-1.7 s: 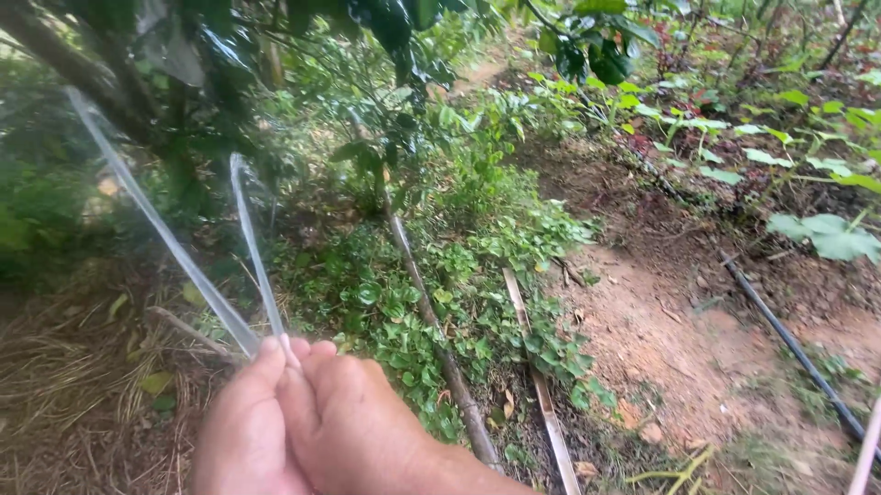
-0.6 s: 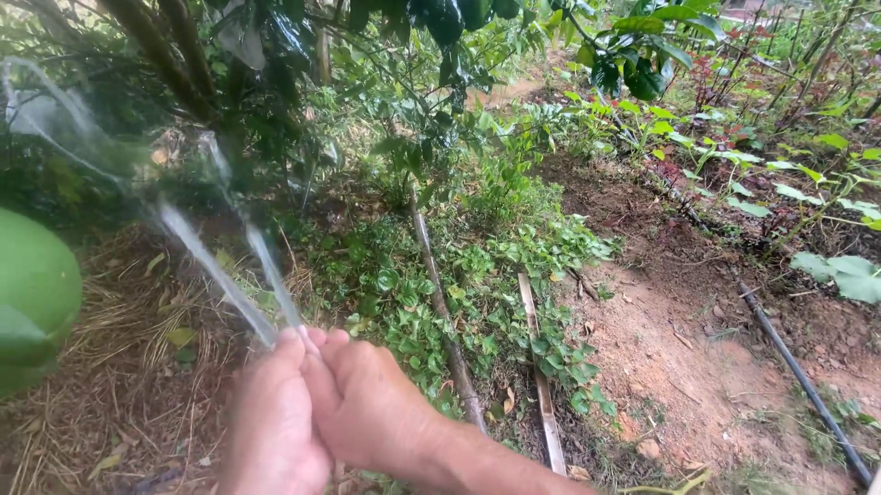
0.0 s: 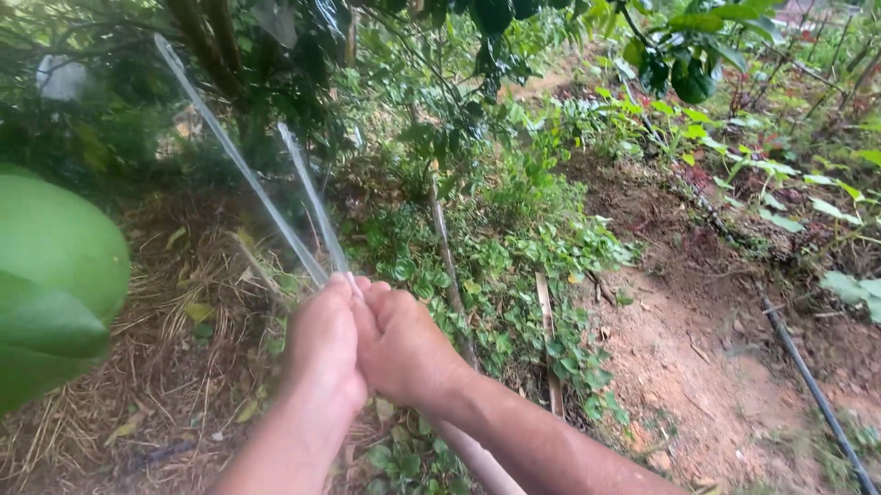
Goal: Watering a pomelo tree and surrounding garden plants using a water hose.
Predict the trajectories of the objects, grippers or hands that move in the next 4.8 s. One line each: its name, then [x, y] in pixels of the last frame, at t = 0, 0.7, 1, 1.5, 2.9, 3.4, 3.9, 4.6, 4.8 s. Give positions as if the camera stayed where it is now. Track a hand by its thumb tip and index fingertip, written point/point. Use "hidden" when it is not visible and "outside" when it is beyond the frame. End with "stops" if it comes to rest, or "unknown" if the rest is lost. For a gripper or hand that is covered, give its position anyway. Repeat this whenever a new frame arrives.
pale pink water hose: [354, 286] [353, 282] [373, 270] [370, 308] [355, 281] [338, 278] [348, 294] [367, 263] [349, 259]
left hand: [323, 283]/[356, 283] [322, 278]/[354, 279] [338, 272]/[367, 274] [331, 292]/[360, 292] unknown

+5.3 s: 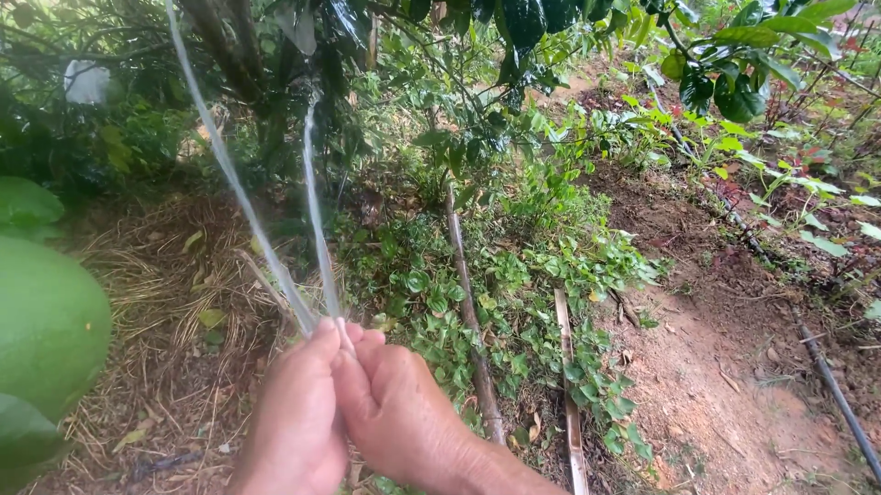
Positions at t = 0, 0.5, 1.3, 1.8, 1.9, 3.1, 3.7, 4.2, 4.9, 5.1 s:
pale pink water hose: [344, 337] [324, 349] [335, 327] [358, 311] [353, 312] [348, 265] [352, 266] [359, 273] [359, 276] [353, 268]
left hand: [333, 323]/[366, 323] [325, 334]/[362, 335] [319, 320]/[361, 324] [341, 300]/[374, 303] [337, 300]/[369, 299] [352, 285]/[396, 290] [353, 280]/[392, 282] [364, 287]/[397, 289] [349, 272]/[384, 278] [348, 273]/[384, 280]
right hand: [340, 356]/[338, 398] [338, 352]/[328, 387] [330, 352]/[314, 367] [350, 334]/[336, 334] [348, 337]/[335, 326] [368, 332]/[354, 336] [367, 318]/[356, 330] [367, 316]/[356, 336] stops

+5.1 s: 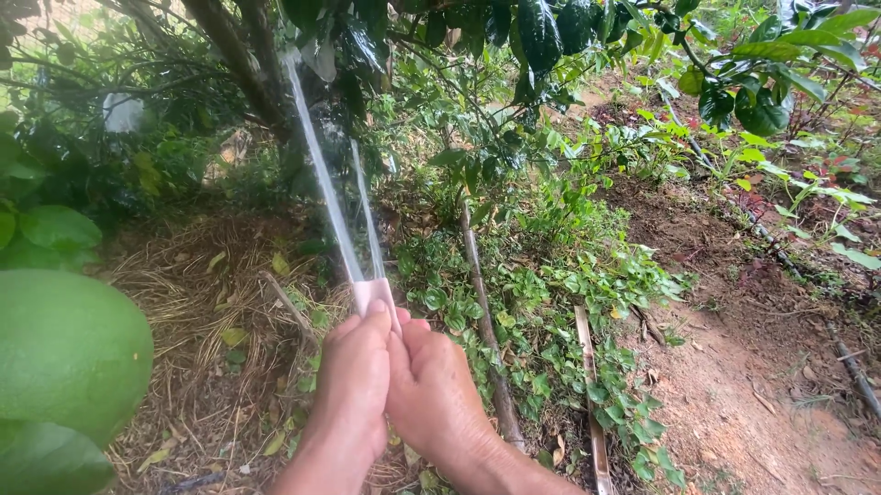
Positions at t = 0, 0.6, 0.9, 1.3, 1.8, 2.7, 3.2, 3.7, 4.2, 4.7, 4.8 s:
pale pink water hose: [374, 296] [373, 303] [349, 305] [356, 315] [366, 306] [341, 317] [395, 292] [352, 293] [391, 279] [411, 291] [415, 291]
left hand: [370, 302]/[405, 307] [371, 313]/[409, 319] [355, 322]/[395, 329] [358, 329]/[396, 336] [375, 320]/[408, 326] [344, 337]/[386, 341] [401, 309]/[435, 317] [354, 308]/[397, 317] [398, 292]/[433, 293] [417, 294]/[446, 308] [420, 294]/[451, 313]
right hand: [385, 342]/[374, 368] [389, 352]/[376, 373] [369, 359]/[358, 382] [370, 367]/[365, 396] [378, 363]/[373, 396] [360, 377]/[356, 408] [405, 352]/[389, 370] [366, 343]/[351, 347] [403, 325]/[391, 353] [406, 354]/[393, 385] [404, 359]/[390, 390]

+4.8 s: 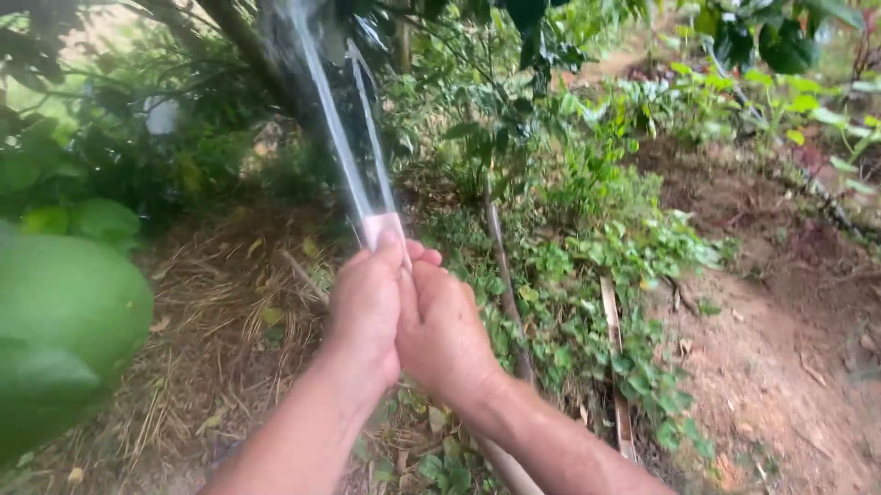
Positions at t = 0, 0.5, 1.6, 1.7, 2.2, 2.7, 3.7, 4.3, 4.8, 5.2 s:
pale pink water hose: [384, 231] [376, 226] [350, 230] [341, 237] [333, 247] [330, 236] [333, 221] stops
left hand: [389, 234]/[419, 251] [381, 228]/[416, 242] [356, 236]/[387, 246] [348, 241]/[379, 249] [340, 253]/[368, 258] [334, 241]/[366, 247] [340, 227]/[370, 235] [332, 224]/[379, 218] [355, 225]/[410, 213] [368, 233]/[415, 232]
right hand: [376, 293]/[366, 322] [375, 289]/[366, 316] [362, 289]/[352, 310] [362, 294]/[353, 314] [354, 296]/[347, 313] [346, 287]/[343, 309] [351, 275]/[348, 296] [355, 252]/[351, 279] stops

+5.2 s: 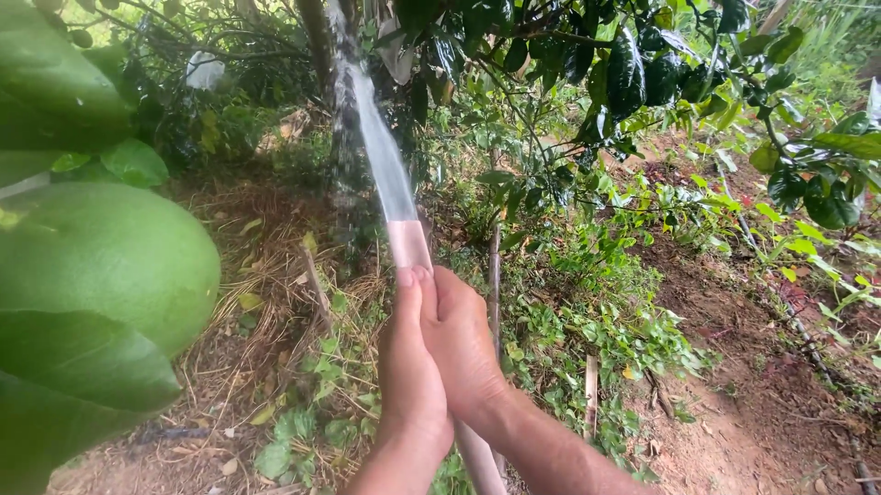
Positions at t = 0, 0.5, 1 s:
left hand: [453, 280]/[487, 286] [440, 268]/[469, 288] [424, 267]/[455, 281]
right hand: [415, 282]/[408, 314] [427, 271]/[417, 312] [439, 263]/[422, 302]

